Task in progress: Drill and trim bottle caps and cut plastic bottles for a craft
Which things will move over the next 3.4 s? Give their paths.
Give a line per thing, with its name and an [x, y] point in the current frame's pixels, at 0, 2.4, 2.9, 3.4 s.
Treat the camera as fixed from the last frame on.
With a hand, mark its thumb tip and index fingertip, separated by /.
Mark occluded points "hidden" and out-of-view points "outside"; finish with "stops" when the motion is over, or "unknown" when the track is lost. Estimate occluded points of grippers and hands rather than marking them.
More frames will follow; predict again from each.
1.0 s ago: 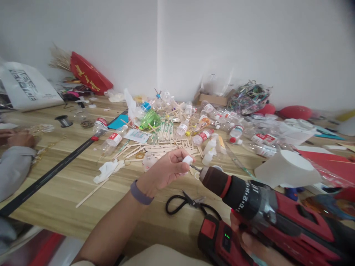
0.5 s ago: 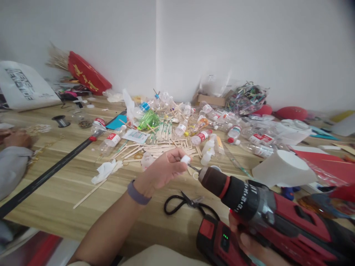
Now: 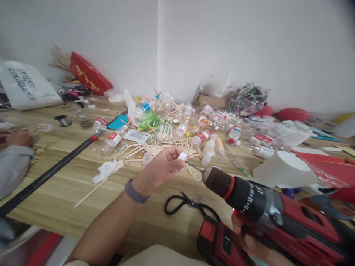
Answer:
white plastic bottle cap: [183, 157] [175, 156] [181, 159] [194, 167]
left hand: [194, 168]/[187, 162] [173, 155]/[177, 159] [184, 159]/[185, 160] [193, 170]/[188, 165]
right hand: [242, 217]/[234, 202] [248, 216]/[242, 203] unknown

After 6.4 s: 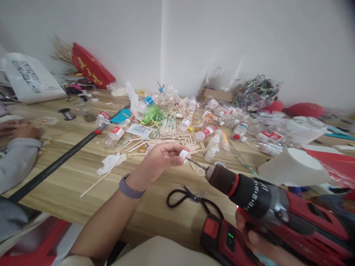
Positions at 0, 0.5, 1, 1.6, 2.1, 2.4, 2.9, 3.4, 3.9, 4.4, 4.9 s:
white plastic bottle cap: [184, 154] [175, 148] [184, 167] [186, 169] [180, 175] [177, 194] [191, 200] [184, 176] [181, 174] stops
red and black cordless drill: [277, 224] [275, 172] [274, 147] [256, 141] stops
black scissors: [194, 198] [194, 198] [194, 198] [194, 198] [194, 198] [194, 198] [195, 200] [201, 194] [202, 196] [199, 194] [199, 194]
left hand: [192, 162]/[192, 153] [176, 148]/[175, 141] [189, 168]/[186, 164] [188, 168]/[186, 166] [182, 171]/[182, 169] [179, 189]/[179, 192] [197, 197]/[196, 201] [186, 176]/[179, 181] [183, 179]/[180, 170] [182, 183]/[182, 174] [184, 181]/[181, 172]

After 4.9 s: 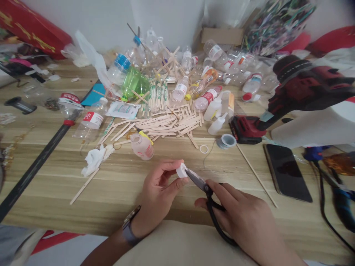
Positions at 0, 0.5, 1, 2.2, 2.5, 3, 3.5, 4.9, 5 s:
white plastic bottle cap: [182, 171] [182, 170] [184, 172] [187, 173] [187, 174] [187, 172] [188, 175] [189, 177] [193, 181]
black scissors: [210, 194] [216, 192] [213, 194] [215, 196] [214, 196] [215, 194] [215, 196] [218, 201] [218, 199]
left hand: [186, 177]/[181, 166] [183, 173]/[183, 161] [188, 178]/[184, 164] [189, 177]/[187, 164] [189, 175]/[188, 165] [188, 173]/[189, 163] [189, 173]/[191, 167] [192, 179]/[188, 168] [193, 178]/[194, 172]
right hand: [203, 201]/[205, 185] [204, 205]/[209, 183] [199, 203]/[208, 187] [201, 204]/[212, 189] [202, 199]/[212, 192] [201, 195]/[211, 190] [201, 199]/[214, 193] [205, 204]/[216, 198] [205, 204]/[216, 197]

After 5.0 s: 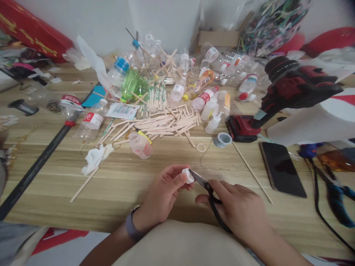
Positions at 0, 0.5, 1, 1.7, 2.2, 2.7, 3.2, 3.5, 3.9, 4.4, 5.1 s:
white plastic bottle cap: [188, 176] [186, 170] [186, 173] [186, 170] [186, 169] [185, 171] [187, 172] [186, 169] [186, 171] [187, 173] [182, 171]
black scissors: [211, 192] [213, 190] [213, 192] [216, 187] [215, 194] [213, 195] [214, 193] [214, 190] [213, 192] [213, 193] [215, 195]
left hand: [187, 173]/[189, 167] [186, 172]/[185, 161] [186, 172]/[186, 164] [185, 168]/[188, 160] [186, 171]/[184, 167] [190, 178]/[185, 170] [188, 175]/[184, 166] [188, 173]/[183, 162] [189, 177]/[183, 166] [188, 175]/[185, 166] [180, 164]/[181, 169]
right hand: [199, 198]/[211, 192] [199, 199]/[210, 188] [200, 200]/[211, 187] [202, 202]/[210, 182] [201, 205]/[212, 194] [198, 203]/[213, 198] [201, 199]/[213, 194] [200, 203]/[209, 186] [200, 197]/[212, 189] [204, 198]/[213, 193] [201, 206]/[212, 190]

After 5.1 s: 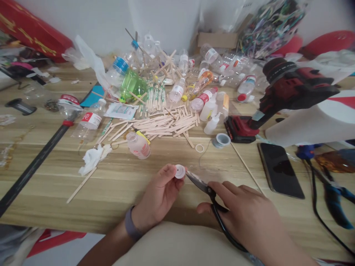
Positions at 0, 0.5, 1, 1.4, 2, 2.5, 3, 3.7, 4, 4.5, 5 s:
white plastic bottle cap: [180, 171] [180, 170] [180, 173] [179, 172] [180, 173] [179, 175] [178, 176] [174, 175] [173, 175] [175, 177] [173, 178]
black scissors: [213, 196] [206, 192] [206, 190] [209, 188] [206, 189] [206, 189] [210, 189] [213, 188] [210, 192] [202, 191] [200, 190]
left hand: [178, 164]/[179, 170] [180, 168]/[178, 162] [178, 167]/[181, 168] [176, 164]/[180, 167] [178, 167]/[180, 172] [178, 166]/[180, 175] [178, 165]/[181, 173] [174, 161]/[178, 173] [170, 161]/[177, 172] [172, 162]/[178, 173] [173, 159]/[178, 176]
right hand: [199, 207]/[210, 191] [197, 193]/[211, 191] [200, 187]/[211, 190] [197, 199]/[210, 184] [197, 196]/[210, 187] [199, 185]/[211, 188] [204, 194]/[214, 189] [200, 207]/[209, 180] [202, 198]/[213, 191] [195, 194]/[207, 190] [193, 190]/[205, 191]

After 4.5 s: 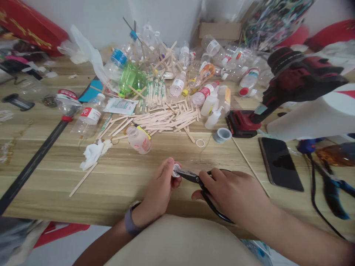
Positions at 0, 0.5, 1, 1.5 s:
right hand: [196, 187]/[208, 183] [194, 183]/[206, 184] [196, 192]/[206, 181] [194, 197]/[208, 185]

